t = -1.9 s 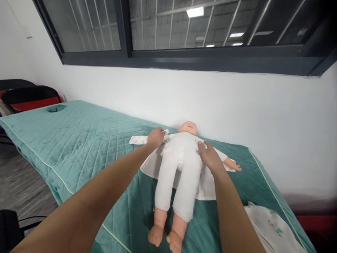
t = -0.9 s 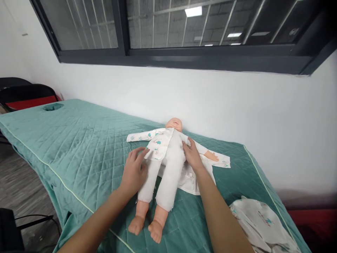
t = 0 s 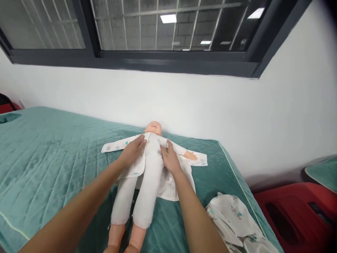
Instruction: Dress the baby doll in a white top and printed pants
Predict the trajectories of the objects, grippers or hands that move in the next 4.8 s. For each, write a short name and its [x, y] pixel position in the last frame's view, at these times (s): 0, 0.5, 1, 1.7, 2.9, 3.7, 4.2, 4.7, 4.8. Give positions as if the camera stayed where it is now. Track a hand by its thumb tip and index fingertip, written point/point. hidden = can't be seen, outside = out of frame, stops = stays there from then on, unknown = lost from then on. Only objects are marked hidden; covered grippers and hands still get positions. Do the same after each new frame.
left hand: [145, 140]/[147, 138] [188, 151]/[188, 144] [183, 147]/[186, 146] [178, 150]/[179, 147] unknown
right hand: [161, 145]/[167, 139] [161, 148]/[162, 142] [169, 154]/[164, 152] [191, 151]/[191, 151] [178, 135]/[180, 135] [139, 153]/[133, 149] [144, 159]/[144, 162] [144, 147]/[143, 143] [144, 148]/[145, 139]

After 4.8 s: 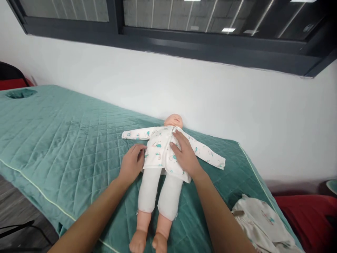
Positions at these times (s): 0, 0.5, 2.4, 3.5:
baby doll: [165, 155] [165, 155] [171, 154] [170, 149]
left hand: [143, 151]/[148, 149] [140, 173]/[143, 167] [160, 133]/[167, 135] [144, 124]/[140, 119]
right hand: [172, 142]/[172, 133] [181, 177]/[188, 162] [193, 143]/[183, 143] [220, 154]/[228, 153]

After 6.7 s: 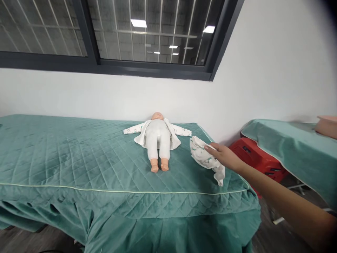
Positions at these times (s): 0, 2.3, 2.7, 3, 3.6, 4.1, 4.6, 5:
printed baby pants: [206, 157] [185, 166] [186, 168] [185, 169] [161, 159] [167, 159] [140, 167] [147, 158]
right hand: [204, 147]/[209, 154] [184, 150]/[187, 156] [185, 152]/[188, 159] [183, 152]/[186, 159] [163, 128]/[163, 140] [171, 120]/[168, 113] [153, 129]/[156, 125] [162, 126]/[169, 125]

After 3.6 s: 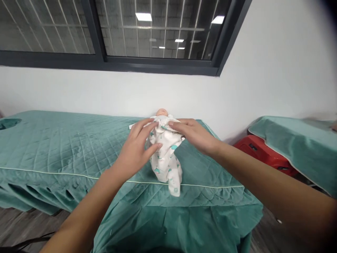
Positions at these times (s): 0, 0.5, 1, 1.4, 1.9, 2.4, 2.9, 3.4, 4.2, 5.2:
printed baby pants: [166, 151] [172, 151] [147, 156] [153, 149] [150, 147] [153, 159] [158, 164] [163, 171] [164, 169] [164, 166]
left hand: [160, 142]/[161, 121] [172, 118]/[164, 123] [174, 104]/[164, 110] [157, 125]/[158, 128] [161, 122]/[158, 127] [156, 128]/[163, 134] [161, 140]/[164, 138] [164, 154]/[167, 151] [157, 143]/[161, 140] [164, 157]/[169, 154]
right hand: [168, 122]/[168, 133] [176, 114]/[173, 108] [159, 122]/[162, 119] [168, 120]/[174, 120] [170, 109]/[178, 120] [161, 141]/[160, 145] [166, 156]/[164, 154] [170, 139]/[162, 141] [173, 157]/[166, 158] [178, 139]/[173, 138]

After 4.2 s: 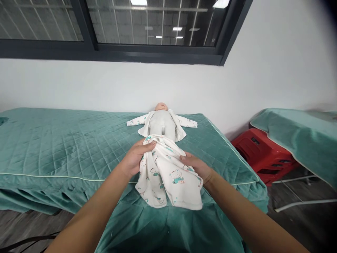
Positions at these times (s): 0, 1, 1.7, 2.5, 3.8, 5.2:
printed baby pants: [167, 171] [167, 168] [162, 162] [170, 163] [163, 166] [161, 168]
left hand: [158, 143]/[162, 138] [166, 159]/[172, 154] [168, 142]/[169, 146] [154, 133]/[148, 146] [167, 143]/[170, 143] [174, 155]/[175, 156]
right hand: [177, 158]/[168, 159] [182, 138]/[176, 136] [181, 150]/[171, 151] [196, 140]/[186, 145] [174, 152]/[166, 149] [173, 154]/[172, 152]

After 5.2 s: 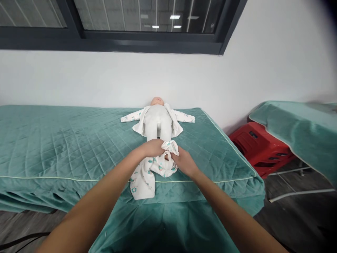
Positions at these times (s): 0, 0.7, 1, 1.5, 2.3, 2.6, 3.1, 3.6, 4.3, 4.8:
printed baby pants: [156, 166] [157, 152] [157, 146] [157, 142] [153, 140] [153, 141] [153, 141] [152, 141] [157, 137] [159, 141]
left hand: [169, 152]/[170, 153] [168, 129]/[169, 131] [172, 122]/[169, 126] [167, 117]/[164, 122] [153, 127]/[156, 125] [154, 128]/[155, 125] [152, 124]/[154, 126] [147, 122]/[150, 125] [150, 124]/[152, 124] [150, 130]/[153, 127]
right hand: [168, 151]/[167, 148] [175, 140]/[173, 138] [176, 133]/[174, 131] [174, 124]/[174, 125] [155, 123]/[158, 125] [156, 122]/[159, 124] [153, 123]/[151, 123] [151, 134]/[147, 132] [151, 123]/[148, 125] [151, 130]/[153, 131]

